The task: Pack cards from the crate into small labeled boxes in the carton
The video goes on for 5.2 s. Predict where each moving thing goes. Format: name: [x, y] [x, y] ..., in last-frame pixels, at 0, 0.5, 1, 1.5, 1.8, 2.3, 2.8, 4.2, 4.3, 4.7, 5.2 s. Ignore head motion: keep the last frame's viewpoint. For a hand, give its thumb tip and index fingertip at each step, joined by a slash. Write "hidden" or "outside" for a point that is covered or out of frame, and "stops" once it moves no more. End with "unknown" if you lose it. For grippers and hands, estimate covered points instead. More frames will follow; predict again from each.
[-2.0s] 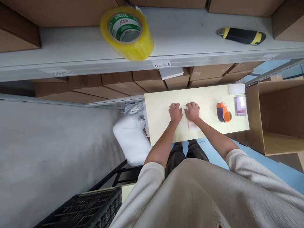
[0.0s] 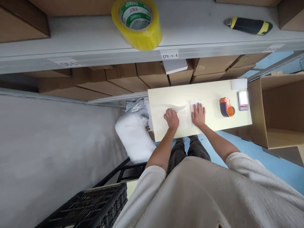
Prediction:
pink card pack in white wrap: [197, 113] [196, 111] [196, 111] [196, 111] [196, 111] [196, 111] [196, 111] [196, 113] [195, 113] [194, 111] [174, 107]
translucent white foam wrap piece: [171, 117] [165, 117] [141, 134] [120, 141] [126, 137] [133, 130] hidden hidden hidden hidden hidden
left hand: [175, 113]/[177, 113] [169, 114]/[172, 114] [139, 132]/[143, 129] [112, 144]/[117, 139] [123, 139]/[120, 134] [135, 133]/[129, 132] [134, 128]/[129, 122] unknown
right hand: [193, 112]/[194, 105] [193, 112]/[194, 104] [194, 111]/[195, 103] [195, 112]/[196, 103] [195, 112]/[197, 103] [196, 112]/[197, 103] [196, 111]/[200, 102] [202, 115]/[201, 110] [202, 114]/[200, 110] [200, 114]/[198, 109] [180, 111]/[179, 106]

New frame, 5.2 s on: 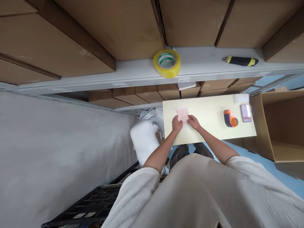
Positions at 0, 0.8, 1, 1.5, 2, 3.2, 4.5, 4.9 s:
pink card pack in white wrap: [183, 116] [170, 111] [171, 112] [174, 111] stops
left hand: [180, 121]/[177, 115] [169, 118]/[170, 114] [171, 119]/[170, 114] [181, 124]/[179, 117] [185, 142]/[182, 136] outside outside unknown
right hand: [188, 120]/[187, 116] [175, 117]/[175, 114] [180, 118]/[179, 116] [194, 120]/[192, 117] [193, 131]/[190, 130] outside outside unknown

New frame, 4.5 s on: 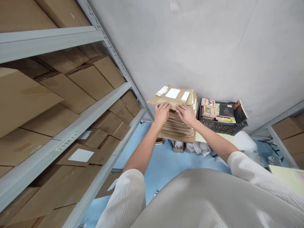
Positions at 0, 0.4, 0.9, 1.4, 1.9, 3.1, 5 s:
small cardboard box with white labels: [171, 97] [179, 92] [237, 98] outside outside outside outside
left hand: [169, 110]/[174, 105] [182, 106]/[187, 101] [234, 111]/[238, 109] outside outside [298, 196]/[303, 199] outside
right hand: [176, 111]/[174, 107] [187, 107]/[184, 98] [238, 114]/[236, 106] outside outside outside outside

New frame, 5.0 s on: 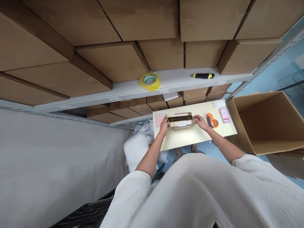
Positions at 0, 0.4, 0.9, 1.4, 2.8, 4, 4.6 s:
orange and blue tape dispenser: [212, 121] [212, 121] [212, 121] [212, 121] [212, 121] [210, 120] [199, 113]
left hand: [168, 117]/[168, 113] [166, 117]/[167, 113] [175, 122]/[170, 116] [177, 123]/[174, 117] [187, 125]/[189, 121] [184, 128]/[187, 123] [184, 128]/[186, 123]
right hand: [195, 120]/[193, 118] [194, 119]/[191, 112] [191, 120]/[190, 113] [191, 121]/[189, 114] [193, 121]/[191, 114] [210, 125]/[211, 125] [204, 115]/[204, 116]

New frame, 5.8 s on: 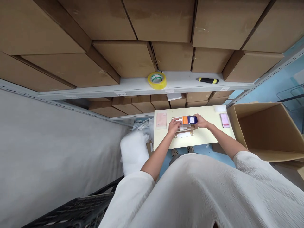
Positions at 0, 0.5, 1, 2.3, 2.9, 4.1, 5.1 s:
orange and blue tape dispenser: [190, 120] [187, 122] [185, 121] [192, 120] [193, 121] [211, 121] [202, 122]
left hand: [182, 121]/[179, 119] [179, 123]/[173, 119] [172, 122]/[166, 119] [174, 125]/[170, 123] [181, 131]/[180, 117] [180, 131]/[180, 118] [180, 132]/[181, 119]
right hand: [195, 125]/[193, 119] [192, 126]/[191, 121] [193, 124]/[191, 120] [202, 122]/[199, 119] [201, 122]/[198, 119] [219, 123]/[216, 120] [205, 128]/[205, 123]

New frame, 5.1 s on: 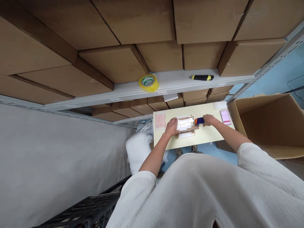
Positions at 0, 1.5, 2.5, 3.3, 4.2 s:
orange and blue tape dispenser: [200, 121] [213, 120] stops
left hand: [179, 133]/[178, 119] [178, 123]/[172, 120] [175, 128]/[172, 123] unknown
right hand: [203, 127]/[204, 122] [189, 120]/[192, 116] [195, 124]/[196, 122] [202, 117]/[196, 118] [191, 131]/[187, 118]

